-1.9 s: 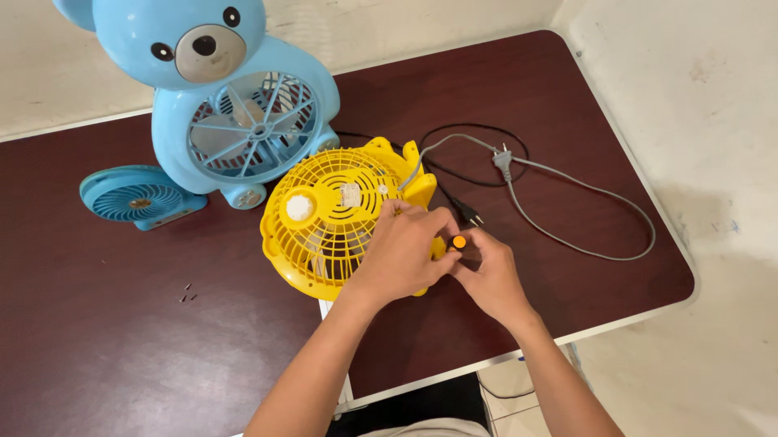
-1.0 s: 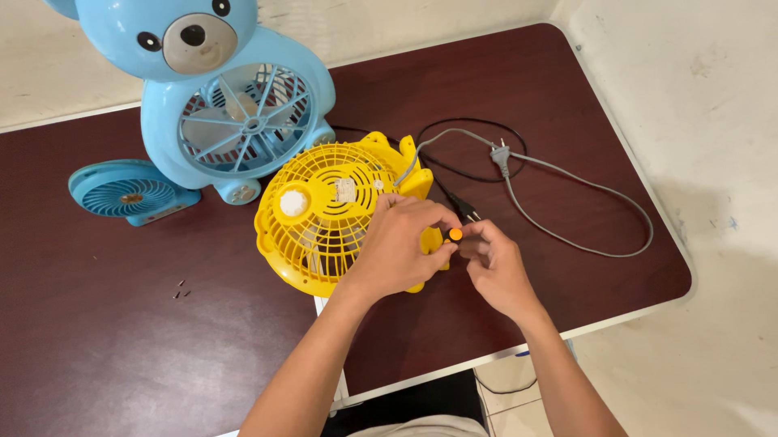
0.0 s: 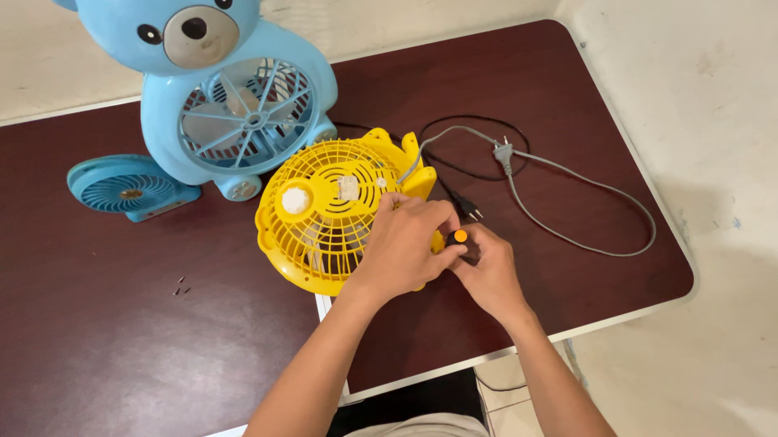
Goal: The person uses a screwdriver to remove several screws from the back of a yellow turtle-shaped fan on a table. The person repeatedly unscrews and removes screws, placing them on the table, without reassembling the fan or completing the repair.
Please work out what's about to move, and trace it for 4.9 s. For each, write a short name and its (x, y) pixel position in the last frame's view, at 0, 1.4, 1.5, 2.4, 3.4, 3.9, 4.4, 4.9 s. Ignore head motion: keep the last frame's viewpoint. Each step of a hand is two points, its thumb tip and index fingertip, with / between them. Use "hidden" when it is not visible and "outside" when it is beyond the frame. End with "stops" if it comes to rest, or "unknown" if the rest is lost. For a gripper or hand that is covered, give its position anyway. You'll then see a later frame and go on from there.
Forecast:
left hand: (463, 253)/(449, 232) (467, 263)/(455, 232) (468, 262)/(464, 222) (449, 249)/(463, 232) (445, 260)/(448, 242) (453, 263)/(463, 233) (461, 265)/(444, 246) (449, 258)/(453, 240)

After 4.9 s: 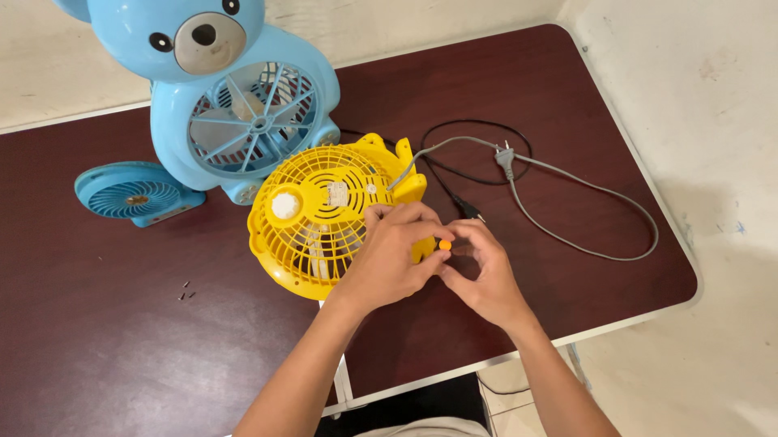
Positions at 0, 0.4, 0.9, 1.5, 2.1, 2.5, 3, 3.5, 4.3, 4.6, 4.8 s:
yellow turtle-shaped fan: (328, 220) (328, 220) (328, 221) (329, 220) (327, 223) (327, 223) (326, 230) (334, 237) (346, 246) (360, 251) (375, 248)
black and orange screwdriver: (442, 245) (441, 245) (443, 249) (446, 245) (420, 214) (337, 218) (236, 239) (250, 252) (300, 195) (290, 217) (291, 231)
left hand: (446, 258)/(450, 240) (451, 261)/(453, 238) (456, 265)/(439, 239) (453, 266)/(441, 238) (430, 229)/(429, 204) (361, 225)/(347, 189) (257, 237)/(246, 198) (264, 254)/(267, 227) (315, 202)/(313, 190) (309, 220)/(305, 210) (309, 233)/(305, 221)
right hand: (440, 268)/(443, 235) (442, 259)/(440, 237) (438, 262)/(446, 240) (440, 258)/(444, 235) (452, 255)/(445, 233) (405, 236)/(397, 198) (314, 284)/(320, 180) (347, 291)/(335, 192) (334, 300)/(397, 215) (382, 304)/(406, 207) (419, 290)/(403, 190)

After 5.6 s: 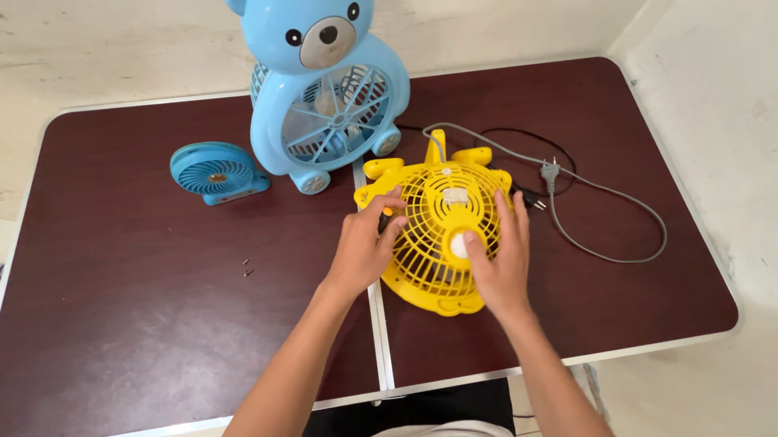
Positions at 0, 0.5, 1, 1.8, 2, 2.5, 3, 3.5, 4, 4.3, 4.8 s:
yellow turtle-shaped fan: (445, 234) (448, 218) stops
black and orange screwdriver: (384, 220) (377, 224) (416, 240) (422, 249) (422, 252) (422, 252) (424, 253) (418, 254) stops
left hand: (403, 221)/(398, 205) (390, 236)/(387, 218) (419, 251)/(416, 221) (424, 267)/(426, 240) (423, 268)/(429, 243) (421, 268)/(427, 245) (427, 269)/(432, 240) (425, 261)/(413, 248) (424, 265)/(423, 244) (427, 261)/(416, 248) (426, 269)/(417, 251)
right hand: (472, 233)/(500, 193) (485, 208)/(501, 169) (443, 244)/(442, 229) (431, 262)/(435, 244) (426, 263)/(433, 248) (428, 261)/(432, 246) (426, 262)/(427, 249) (418, 264)/(430, 249) (421, 264)/(425, 247) (419, 262)/(427, 248) (423, 264)/(418, 247)

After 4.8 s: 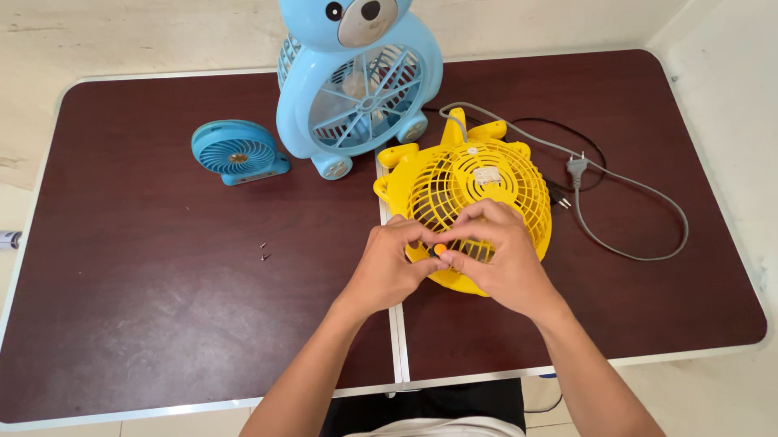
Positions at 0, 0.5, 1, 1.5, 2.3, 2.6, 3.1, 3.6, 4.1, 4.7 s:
left hand: (445, 265)/(437, 246) (444, 267)/(442, 242) (452, 266)/(432, 243) (449, 262)/(438, 245) (445, 268)/(443, 242) (446, 265)/(434, 244) (445, 263)/(438, 243) (445, 265)/(446, 241) (441, 263)/(442, 241) (444, 264)/(449, 237)
right hand: (443, 260)/(439, 242) (443, 262)/(440, 245) (443, 261)/(449, 244) (443, 259)/(455, 244) (450, 264)/(450, 246) (444, 268)/(458, 245) (442, 263)/(460, 235) (450, 260)/(442, 242) (448, 256)/(459, 241) (449, 259)/(444, 238)

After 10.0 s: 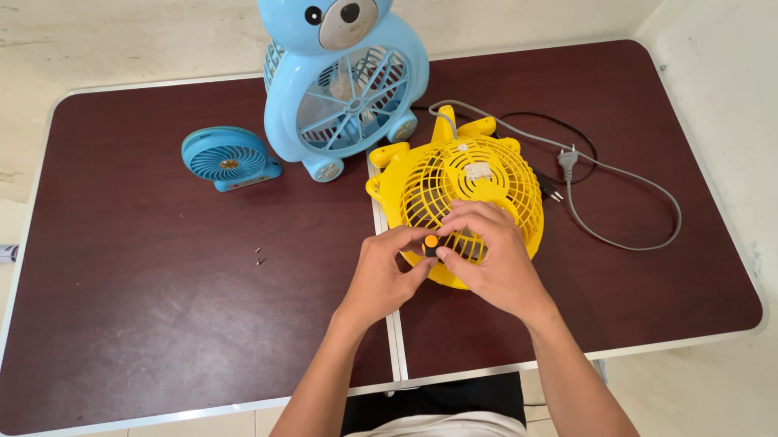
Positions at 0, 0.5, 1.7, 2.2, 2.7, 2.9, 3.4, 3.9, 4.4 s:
black and orange screwdriver: (430, 245) (431, 247) (432, 248) (430, 249) (430, 248) (429, 249) (428, 247) (426, 247) (408, 239)
left hand: (432, 261)/(432, 234) (436, 258)/(435, 236) (434, 262)/(434, 238) (435, 263)/(433, 239) (433, 262)/(433, 238) (432, 262)/(432, 236) (433, 262)/(430, 236) (432, 260)/(429, 236) (416, 254)/(410, 226)

